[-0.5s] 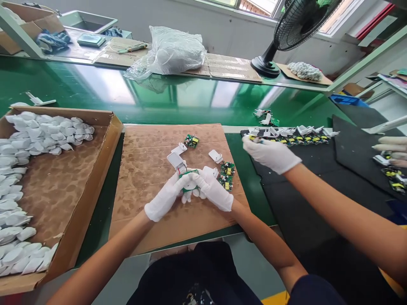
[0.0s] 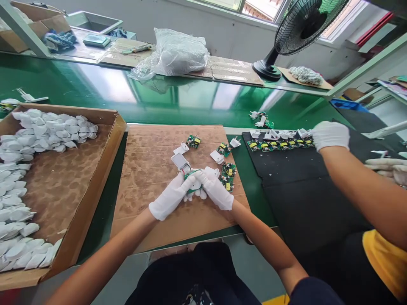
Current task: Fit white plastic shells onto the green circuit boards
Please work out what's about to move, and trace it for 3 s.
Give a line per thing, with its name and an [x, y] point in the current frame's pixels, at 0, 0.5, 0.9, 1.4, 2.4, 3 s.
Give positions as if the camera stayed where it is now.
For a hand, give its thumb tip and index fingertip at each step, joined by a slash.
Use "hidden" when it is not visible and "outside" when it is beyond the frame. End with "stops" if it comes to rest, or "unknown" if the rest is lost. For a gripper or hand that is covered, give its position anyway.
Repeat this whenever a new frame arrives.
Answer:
green circuit board with wired white plug: [192, 178] [191, 179] [187, 177] [177, 181] [167, 169] [167, 169]
green circuit board with wired white plug: [260, 119] [260, 119] [260, 119] [260, 119] [215, 111] [227, 120]
left hand: [197, 177]/[200, 174] [195, 176]/[201, 173] [190, 172]/[198, 173] [181, 166]/[187, 167] [161, 158]/[172, 159] [162, 156]/[172, 159]
right hand: [193, 173]/[185, 178] [197, 170]/[184, 178] [193, 175]/[186, 164] [186, 189]/[181, 171] [223, 120]/[225, 104] [229, 118]/[232, 118]

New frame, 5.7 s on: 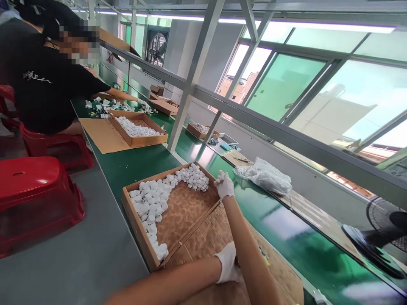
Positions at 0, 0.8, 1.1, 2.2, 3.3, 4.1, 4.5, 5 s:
green circuit board with wired white plug: hidden [239, 257] [238, 258] [250, 288] [247, 284] [243, 282] [246, 277] [249, 276]
shallow cardboard tray of white shells: [173, 208] [205, 214] stops
left hand: [247, 238]/[258, 251] [239, 242]/[246, 251] [236, 242]/[244, 249] [260, 282]/[263, 283] [253, 275]/[255, 273] [253, 276]/[256, 276] [253, 266]/[258, 276] [251, 260]/[260, 273]
right hand: [227, 171]/[219, 172] [244, 291]/[243, 288] [242, 291]/[242, 281] [267, 295]/[264, 289] [260, 294]/[255, 276] outside [332, 298]/[323, 290] [284, 304]/[276, 294]

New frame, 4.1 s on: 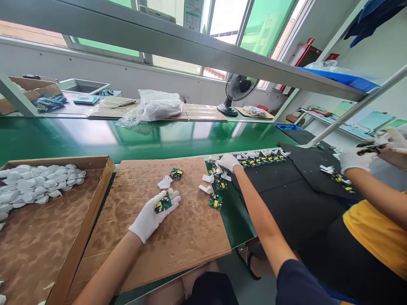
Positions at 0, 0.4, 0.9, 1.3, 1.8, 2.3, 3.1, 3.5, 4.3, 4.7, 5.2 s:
green circuit board with wired white plug: [163, 204] [159, 200] [158, 194] [168, 198] [159, 198] [164, 201] [164, 200] [164, 202] [166, 199] [166, 200] [171, 198]
left hand: [167, 193]/[171, 189] [162, 189]/[171, 188] [159, 186]/[170, 186] [167, 189]/[178, 193] [165, 189]/[175, 190] [177, 200]/[177, 201] [170, 193]/[177, 197] [174, 197]/[179, 195] unknown
right hand: [217, 161]/[222, 164] [211, 152]/[209, 152] [181, 192]/[176, 190] [174, 200]/[164, 187] [164, 217]/[165, 183] [167, 215]/[161, 199] [166, 218]/[160, 199] [167, 217]/[161, 199] [166, 215]/[163, 196] [164, 219]/[163, 193] [166, 214]/[164, 197]

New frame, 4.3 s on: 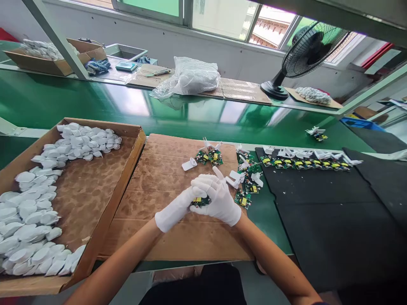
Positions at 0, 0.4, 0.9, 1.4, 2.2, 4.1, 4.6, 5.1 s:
green circuit board with wired white plug: [201, 201] [200, 200] [204, 200] [203, 199] [185, 125] [61, 136] stops
white plastic shell: hidden hidden hidden hidden hidden hidden [22, 213] [18, 226]
right hand: [191, 205]/[191, 184] [188, 208]/[191, 181] [191, 204]/[191, 185] [190, 203]/[193, 180] [182, 135]/[185, 116] [52, 215]/[39, 212] [42, 219]/[27, 216] [39, 228]/[26, 226]

